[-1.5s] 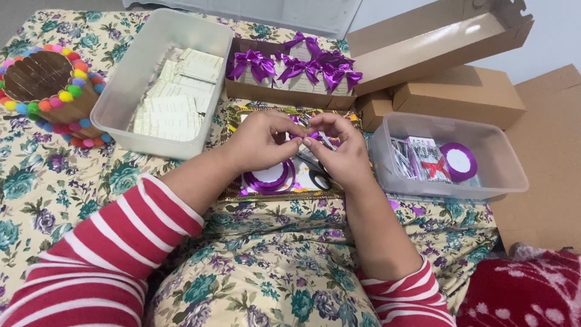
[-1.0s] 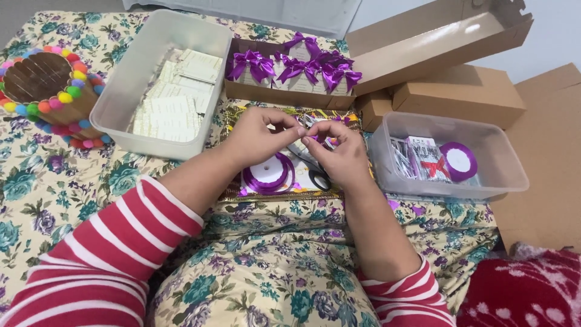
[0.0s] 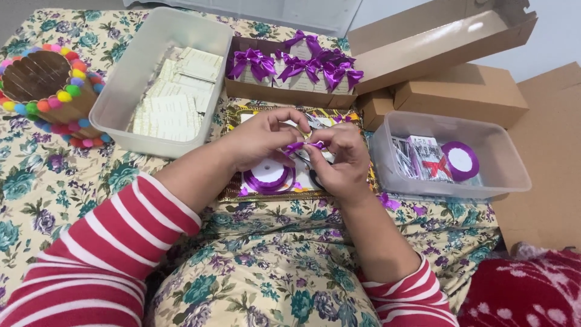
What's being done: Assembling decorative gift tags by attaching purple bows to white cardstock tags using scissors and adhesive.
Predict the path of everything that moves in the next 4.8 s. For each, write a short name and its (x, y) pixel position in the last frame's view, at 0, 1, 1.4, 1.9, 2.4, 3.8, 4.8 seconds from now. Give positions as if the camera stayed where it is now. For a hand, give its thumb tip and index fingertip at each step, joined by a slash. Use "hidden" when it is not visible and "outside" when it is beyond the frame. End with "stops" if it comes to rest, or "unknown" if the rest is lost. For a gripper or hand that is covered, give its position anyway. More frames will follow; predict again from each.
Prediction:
purple ribbon bow with twist tie: (304, 145) (307, 133) (308, 128) (307, 131) (309, 134) (309, 127) (312, 125)
left hand: (298, 141)/(308, 129) (302, 136)/(303, 131) (299, 129)/(301, 129) (298, 134)/(302, 132) (297, 140)/(301, 140) (299, 134)/(301, 127) (301, 133)/(305, 120)
right hand: (307, 145)/(330, 156) (316, 131)/(330, 125) (303, 137)/(320, 119) (304, 143)/(321, 121) (321, 138)/(316, 126) (308, 138)/(320, 122) (297, 142)/(316, 114)

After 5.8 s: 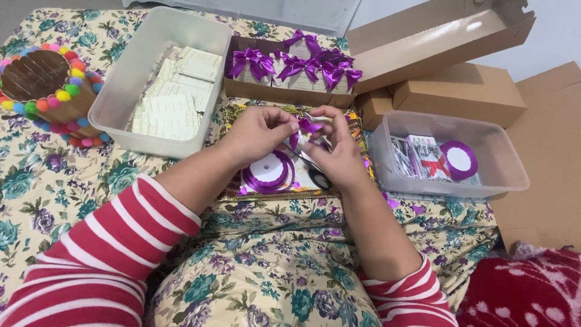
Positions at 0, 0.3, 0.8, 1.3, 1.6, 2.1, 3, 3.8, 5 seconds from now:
purple ribbon bow with twist tie: (304, 127) (302, 129) (303, 129) (306, 130) (302, 128) (336, 115) (312, 92) (329, 79) (290, 127)
white cardstock tag: hidden hidden hidden hidden hidden hidden (278, 112) (301, 100) (281, 97)
left hand: (293, 128)/(296, 127) (293, 132)/(297, 132) (300, 121)/(303, 123) (295, 135)/(298, 101) (296, 137)/(302, 100) (273, 119)/(275, 106) (271, 121)/(267, 107) (294, 114)/(291, 100) (281, 81)/(285, 78)
right hand: (302, 146)/(313, 112) (310, 136)/(322, 115) (309, 137)/(321, 115) (316, 133)/(312, 119) (307, 133)/(308, 130) (340, 115)/(336, 124) (322, 99)/(320, 99) (327, 91)/(322, 93) (320, 145)/(326, 122)

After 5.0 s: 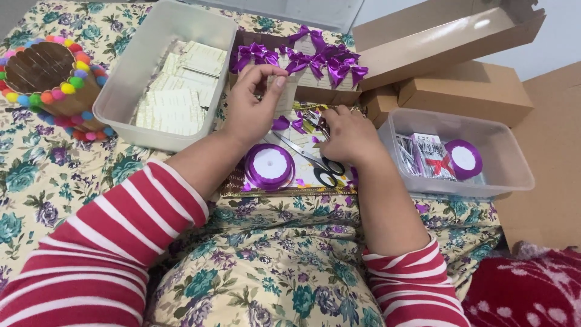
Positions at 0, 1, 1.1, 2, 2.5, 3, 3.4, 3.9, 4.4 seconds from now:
metal hole punch: (320, 123) (324, 107) (323, 105) (322, 106) (323, 107) (323, 108) (322, 108) (322, 110) (317, 114)
left hand: (282, 78)/(287, 76) (289, 97)/(289, 78) (289, 98)/(291, 78) (292, 99)/(296, 77) (292, 101)/(297, 79) (293, 101)/(298, 78) (293, 99)/(297, 77) (294, 101)/(298, 78) (282, 94)/(281, 63)
right hand: (322, 143)/(328, 120) (329, 130)/(322, 127) (331, 130)/(321, 127) (333, 128)/(322, 126) (331, 130)/(323, 128) (332, 130)/(324, 129) (331, 131)/(323, 129) (334, 131)/(325, 132) (330, 127)/(333, 115)

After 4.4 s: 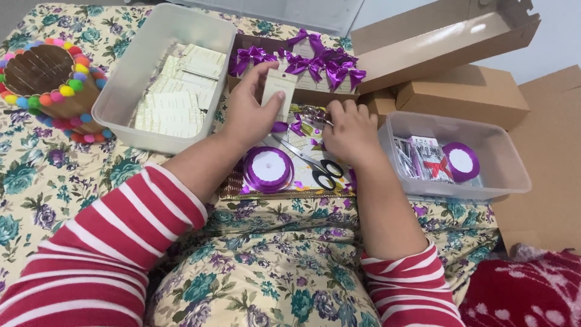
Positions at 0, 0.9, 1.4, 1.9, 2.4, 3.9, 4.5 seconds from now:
purple ribbon bow with twist tie: (289, 128) (332, 85) (316, 92) (302, 103) (306, 107) (305, 111) (300, 109)
white cardstock tag: (279, 94) (285, 102) (297, 125) (297, 127) (296, 129) (297, 131) (295, 134)
left hand: (281, 95)/(280, 65) (281, 93)/(286, 85) (296, 115)/(298, 101) (299, 116)/(301, 101) (301, 119)/(303, 105) (302, 117)/(304, 109) (298, 113)/(301, 109)
right hand: (329, 128)/(333, 116) (336, 90)/(340, 92) (320, 94)/(322, 94) (311, 99)/(309, 92) (313, 104)/(316, 101) (315, 105)/(322, 77) (304, 115)/(302, 101)

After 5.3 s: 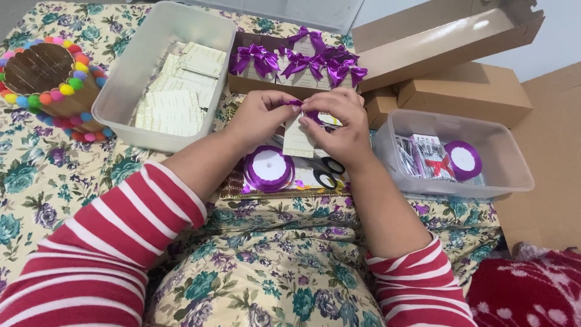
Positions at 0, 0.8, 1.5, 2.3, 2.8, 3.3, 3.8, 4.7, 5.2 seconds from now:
purple ribbon bow with twist tie: (300, 106) (298, 107) (299, 107) (305, 108) (306, 111) (305, 117) (307, 118) (303, 118) (299, 115)
left hand: (295, 111)/(299, 107) (294, 113)/(301, 110) (294, 113)/(299, 112) (303, 113)/(310, 90) (308, 116)/(310, 90) (301, 122)/(313, 98) (310, 125)/(319, 96) (307, 128)/(308, 120) (299, 120)/(302, 117)
right hand: (299, 118)/(303, 109) (306, 113)/(305, 109) (305, 110)/(305, 107) (308, 115)/(320, 95) (311, 118)/(317, 97) (312, 118)/(309, 117) (318, 111)/(313, 117) (311, 108)/(313, 113) (305, 118)/(306, 112)

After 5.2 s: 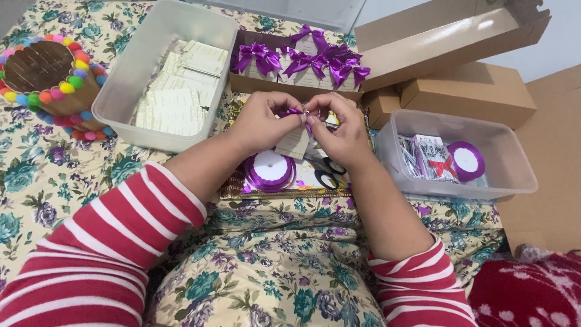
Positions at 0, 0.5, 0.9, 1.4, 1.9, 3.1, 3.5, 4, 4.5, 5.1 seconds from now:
left hand: (301, 119)/(304, 116) (296, 112)/(303, 111) (297, 113)/(303, 111) (294, 111)/(300, 109) (297, 113)/(302, 105) (303, 123)/(310, 94) (304, 125)/(309, 91) (301, 121)/(305, 112) (304, 122)/(308, 114) (307, 113)/(302, 111)
right hand: (307, 117)/(307, 111) (310, 116)/(305, 112) (306, 116)/(310, 104) (305, 113)/(304, 110) (309, 113)/(306, 109) (308, 114)/(315, 103) (310, 112)/(327, 110) (309, 111)/(323, 102) (308, 116)/(322, 104) (310, 113)/(314, 103)

